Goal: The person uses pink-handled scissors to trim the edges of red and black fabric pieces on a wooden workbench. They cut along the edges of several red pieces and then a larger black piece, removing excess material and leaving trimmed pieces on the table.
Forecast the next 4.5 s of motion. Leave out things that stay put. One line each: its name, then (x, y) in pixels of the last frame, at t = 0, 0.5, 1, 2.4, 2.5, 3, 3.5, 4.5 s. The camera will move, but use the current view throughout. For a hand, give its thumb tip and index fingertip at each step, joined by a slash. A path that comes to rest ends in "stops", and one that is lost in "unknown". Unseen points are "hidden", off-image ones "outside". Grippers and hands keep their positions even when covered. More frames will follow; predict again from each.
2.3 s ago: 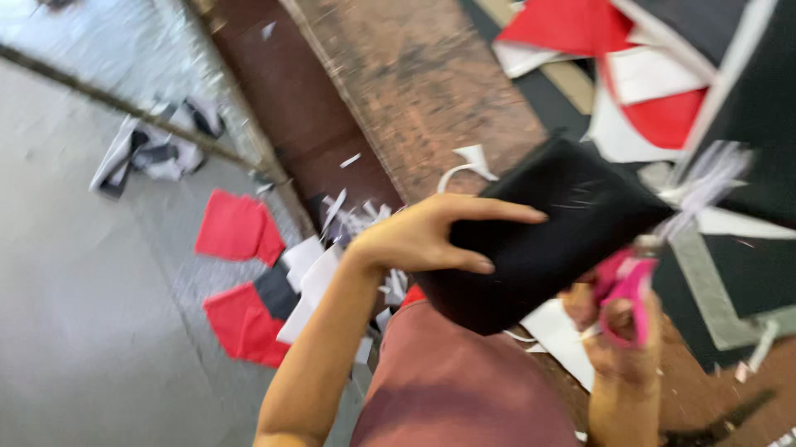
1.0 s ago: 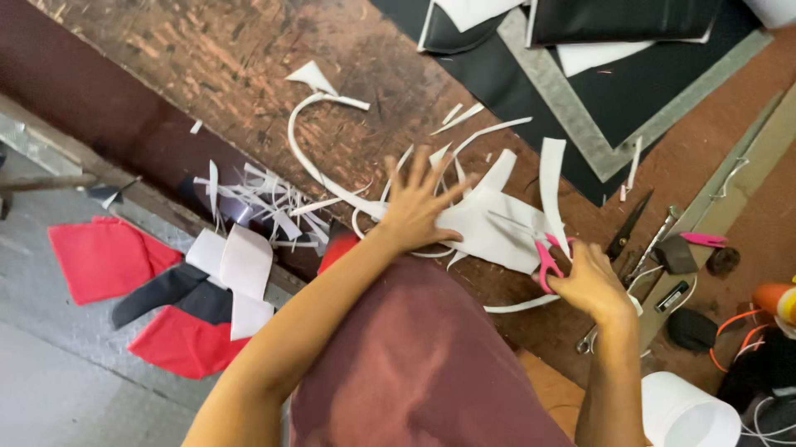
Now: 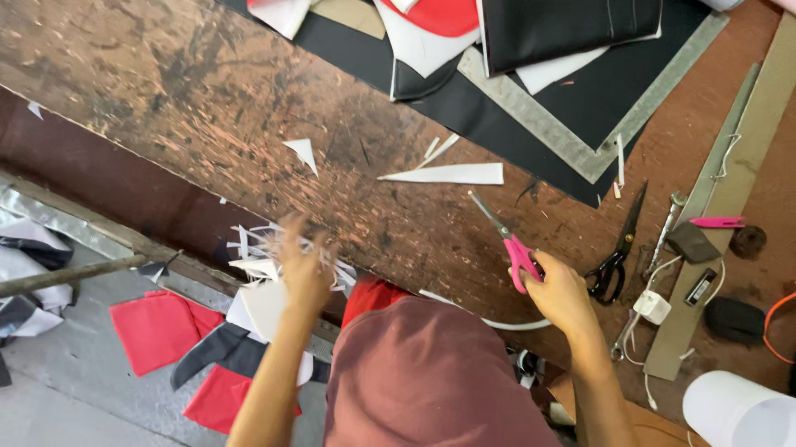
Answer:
pink-handled scissors: (510, 241) (565, 266) (557, 324) (536, 236) (532, 228) (476, 218) (553, 197) (663, 221)
tapered white offcut strip: (450, 174) (503, 213) (400, 274) hidden hidden hidden hidden hidden
long red leather strip with white backing: hidden hidden hidden (460, 108) (438, 177) (450, 244) (531, 163) (535, 203)
left hand: (338, 245)/(328, 230) (527, 270)/(545, 230) (419, 325)/(429, 321) (429, 157)/(422, 168) (411, 226)/(403, 233) (491, 422)/(479, 402) outside (495, 205)/(487, 169)
right hand: (522, 270)/(529, 257) (559, 305)/(563, 294) (549, 358)/(554, 350) (523, 266)/(516, 266) (522, 260)/(514, 260) (474, 237)/(463, 243) (556, 222)/(532, 220) (644, 248)/(620, 237)

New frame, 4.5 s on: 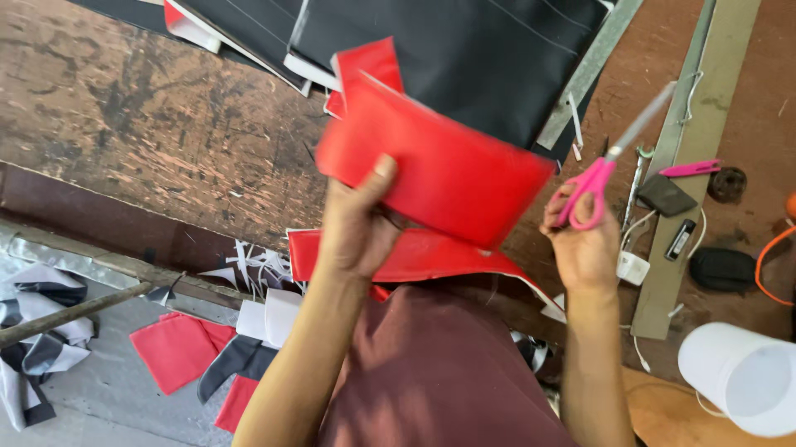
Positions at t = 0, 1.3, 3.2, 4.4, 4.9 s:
pink-handled scissors: (606, 164) (483, 171) (469, 164) (453, 269) (441, 261)
long red leather strip with white backing: (429, 161) (391, 190) (371, 207) (330, 137) (352, 163)
left hand: (381, 168)/(380, 136) (370, 194)/(361, 172) (303, 310)/(296, 260) (351, 181)/(260, 115) (370, 201)/(287, 149)
right hand: (588, 196)/(567, 189) (451, 221)/(462, 208) (453, 218)/(457, 201) (474, 329)/(431, 291) (457, 319)/(424, 289)

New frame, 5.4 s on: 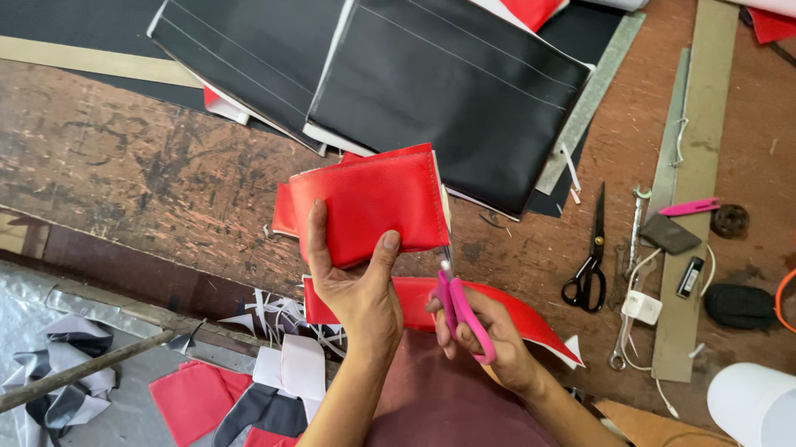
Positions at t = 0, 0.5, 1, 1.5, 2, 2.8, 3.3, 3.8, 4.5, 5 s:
pink-handled scissors: (448, 276) (463, 265) (476, 265) (513, 216) (420, 256) (486, 123) (403, 179) (426, 187) (452, 143) (479, 291)
long red leather strip with white backing: (367, 207) (388, 221) (400, 226) (402, 246) (371, 270) (206, 182) (219, 146) (313, 169) (333, 194) (318, 281)
left hand: (394, 238)/(325, 204) (415, 250)/(353, 214) (428, 254)/(371, 218) (444, 288)/(384, 215) (339, 226)/(322, 206) (191, 169)/outside (290, 209)/(92, 69) (350, 231)/(235, 110) (348, 275)/(315, 196) (315, 315)/(316, 267)
right hand: (459, 329)/(434, 311) (474, 314)/(442, 301) (490, 308)/(449, 300) (515, 252)/(489, 240) (417, 310)/(420, 289) (482, 190)/(451, 150) (423, 242)/(373, 170) (430, 242)/(386, 183) (465, 221)/(412, 198) (513, 339)/(473, 311)

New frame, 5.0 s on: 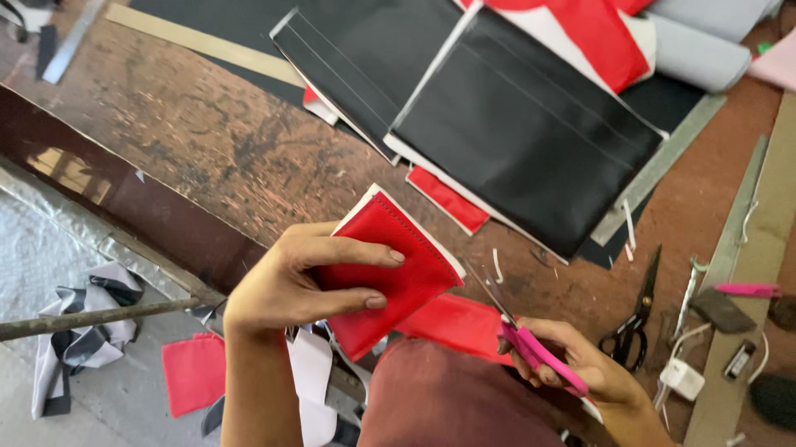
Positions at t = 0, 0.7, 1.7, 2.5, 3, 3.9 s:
pink-handled scissors: (512, 329) (486, 340) (513, 273) (456, 288) (480, 343) (476, 348)
long red leather strip with white backing: (388, 273) (416, 282) (436, 327) (405, 282) (399, 226) (407, 246)
left hand: (377, 302)/(391, 259) (410, 309)/(432, 273) (439, 332)/(480, 268) (397, 279)/(374, 241) (410, 255)/(386, 194) (414, 275)/(404, 220)
right hand: (541, 378)/(502, 350) (497, 383)/(480, 369) (512, 319)/(488, 296) (435, 322)/(436, 300) (501, 387)/(473, 373) (492, 392)/(469, 376)

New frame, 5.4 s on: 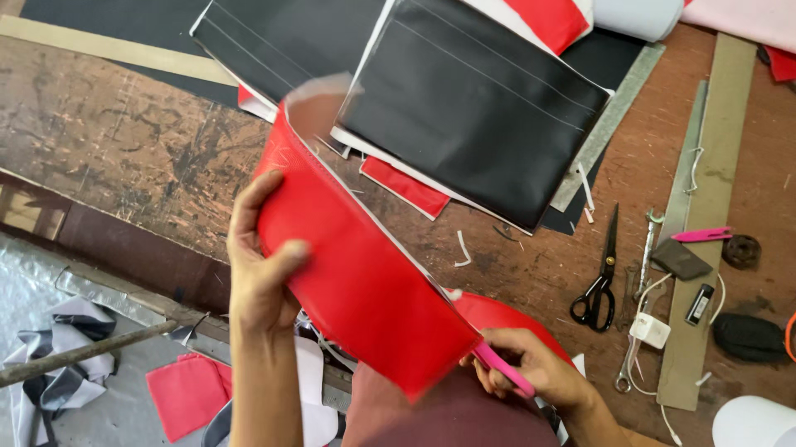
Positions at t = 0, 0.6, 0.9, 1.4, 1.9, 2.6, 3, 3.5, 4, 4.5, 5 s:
pink-handled scissors: (480, 346) (462, 341) (469, 346) (458, 335) (453, 330) (449, 331) (441, 318) (440, 305) (437, 305) (439, 309) (444, 303)
long red leather strip with white backing: (354, 267) (316, 236) (311, 245) (310, 249) (312, 251) (304, 244) (325, 249) (342, 260) (357, 269) (363, 272) (353, 265)
left hand: (303, 249)/(281, 181) (325, 244)/(250, 182) (322, 248)/(248, 182) (320, 252)/(242, 186) (323, 257)/(253, 192) (321, 250)/(249, 191) (339, 259)/(278, 195) (354, 273)/(303, 206) (363, 277)/(315, 208) (366, 285)/(304, 200) (192, 203)/(298, 158)
right hand: (487, 382)/(470, 364) (478, 384)/(456, 355) (474, 381)/(447, 355) (472, 377)/(441, 344) (470, 375)/(440, 341) (464, 374)/(443, 342) (455, 360)/(432, 325) (447, 350)/(424, 315) (450, 349)/(424, 313) (444, 354)/(429, 328) (454, 354)/(430, 320)

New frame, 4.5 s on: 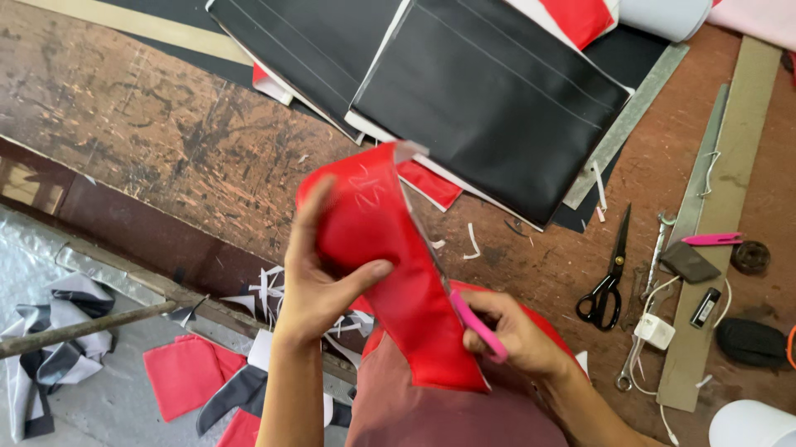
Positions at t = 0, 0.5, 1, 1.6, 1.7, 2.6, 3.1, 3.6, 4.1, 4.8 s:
pink-handled scissors: (455, 299) (462, 292) (465, 267) (467, 271) (467, 270) (466, 274) (463, 273) (455, 264) (461, 274) (478, 269)
long red leather strip with white backing: (386, 255) (380, 244) (254, 125) (303, 156) (303, 155) (314, 156) (353, 181) (374, 195) (350, 170) (401, 205)
left hand: (388, 268)/(331, 180) (228, 171)/(331, 135) (327, 166)/(175, 50) (355, 184)/(207, 70) (361, 186)/(221, 74) (376, 206)/(257, 110) (396, 228)/(309, 131) (389, 205)/(299, 91) (395, 221)/(273, 146) (433, 263)/(350, 191)
right hand: (460, 343)/(444, 318) (472, 342)/(446, 309) (469, 318)/(453, 285) (473, 325)/(447, 292) (472, 326)/(444, 285) (481, 328)/(435, 277) (473, 325)/(436, 282) (459, 315)/(435, 287) (476, 326)/(426, 271) (487, 319)/(442, 280)

